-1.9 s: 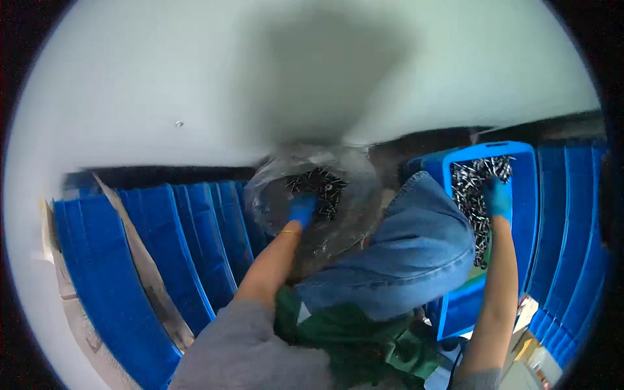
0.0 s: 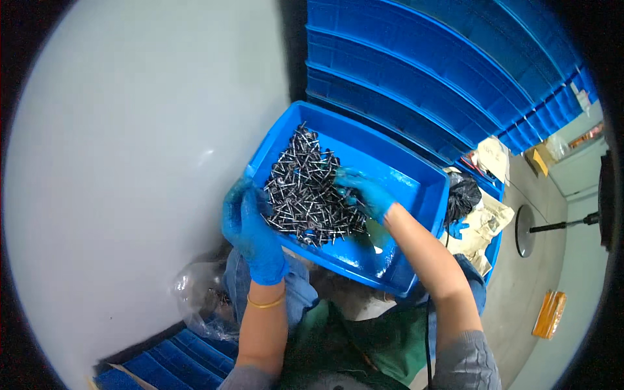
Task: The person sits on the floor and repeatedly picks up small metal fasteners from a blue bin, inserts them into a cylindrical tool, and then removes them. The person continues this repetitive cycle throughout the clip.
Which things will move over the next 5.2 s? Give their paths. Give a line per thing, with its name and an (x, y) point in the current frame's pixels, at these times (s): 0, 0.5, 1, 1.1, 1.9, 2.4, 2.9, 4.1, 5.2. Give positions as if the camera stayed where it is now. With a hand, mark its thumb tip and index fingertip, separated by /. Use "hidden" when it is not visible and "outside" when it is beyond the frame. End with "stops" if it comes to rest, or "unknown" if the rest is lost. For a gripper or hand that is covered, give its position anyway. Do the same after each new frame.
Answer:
clear plastic bag of metal fasteners: (207, 300) (207, 300) (207, 300) (207, 300) (207, 300) (207, 300) (207, 300) hidden (239, 281)
handful of metal fasteners: (351, 198) (355, 198) (359, 198) (369, 205) (353, 212) (347, 212) (344, 206) (433, 316) hidden
left hand: (250, 192)/(248, 180) (244, 190)/(240, 178) (303, 190)/(303, 177) (326, 198)/(326, 183) (329, 198)/(343, 197) (335, 198)/(342, 205) (348, 202)/(344, 194) (159, 212)/(153, 185) (236, 320)/(221, 327)
right hand: (343, 178)/(338, 174) (295, 155)/(297, 157) (362, 182)/(352, 187) (371, 189)/(361, 193) (352, 218)/(346, 200) (356, 214)/(345, 196) (350, 186)/(341, 191) (432, 315)/(426, 316) (207, 280)/(208, 277)

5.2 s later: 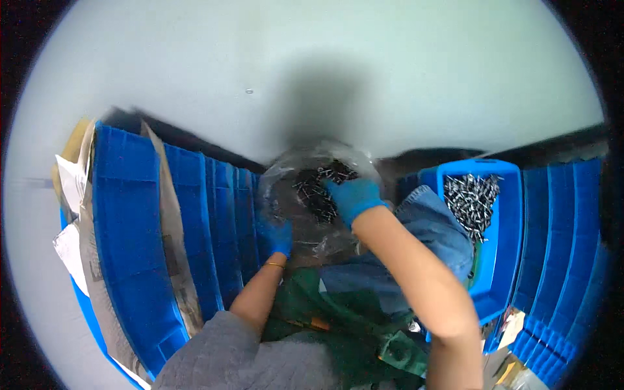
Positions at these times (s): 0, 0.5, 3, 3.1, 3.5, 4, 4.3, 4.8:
clear plastic bag of metal fasteners: (320, 197) (325, 195) outside outside outside (296, 385) (308, 379) (326, 366)
left hand: (281, 221)/(263, 212) (287, 207)/(265, 200) unknown
right hand: (345, 189)/(341, 185) (385, 176)/(389, 179) unknown

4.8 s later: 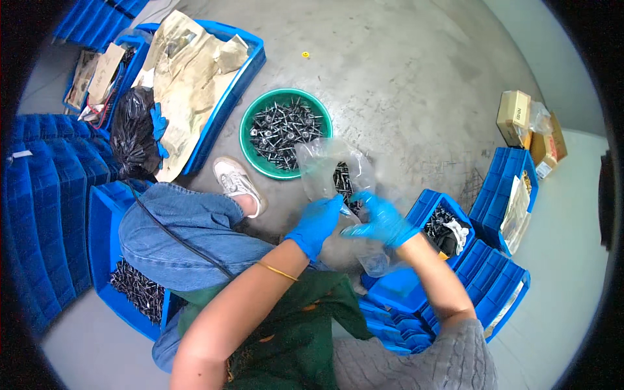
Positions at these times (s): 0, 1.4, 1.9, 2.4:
clear plastic bag of metal fasteners: (341, 183) (391, 101) (394, 93) (388, 98)
right hand: (352, 219)/(362, 195) (458, 81)/(460, 84) (448, 63)/(444, 66) (471, 26)/(470, 24)

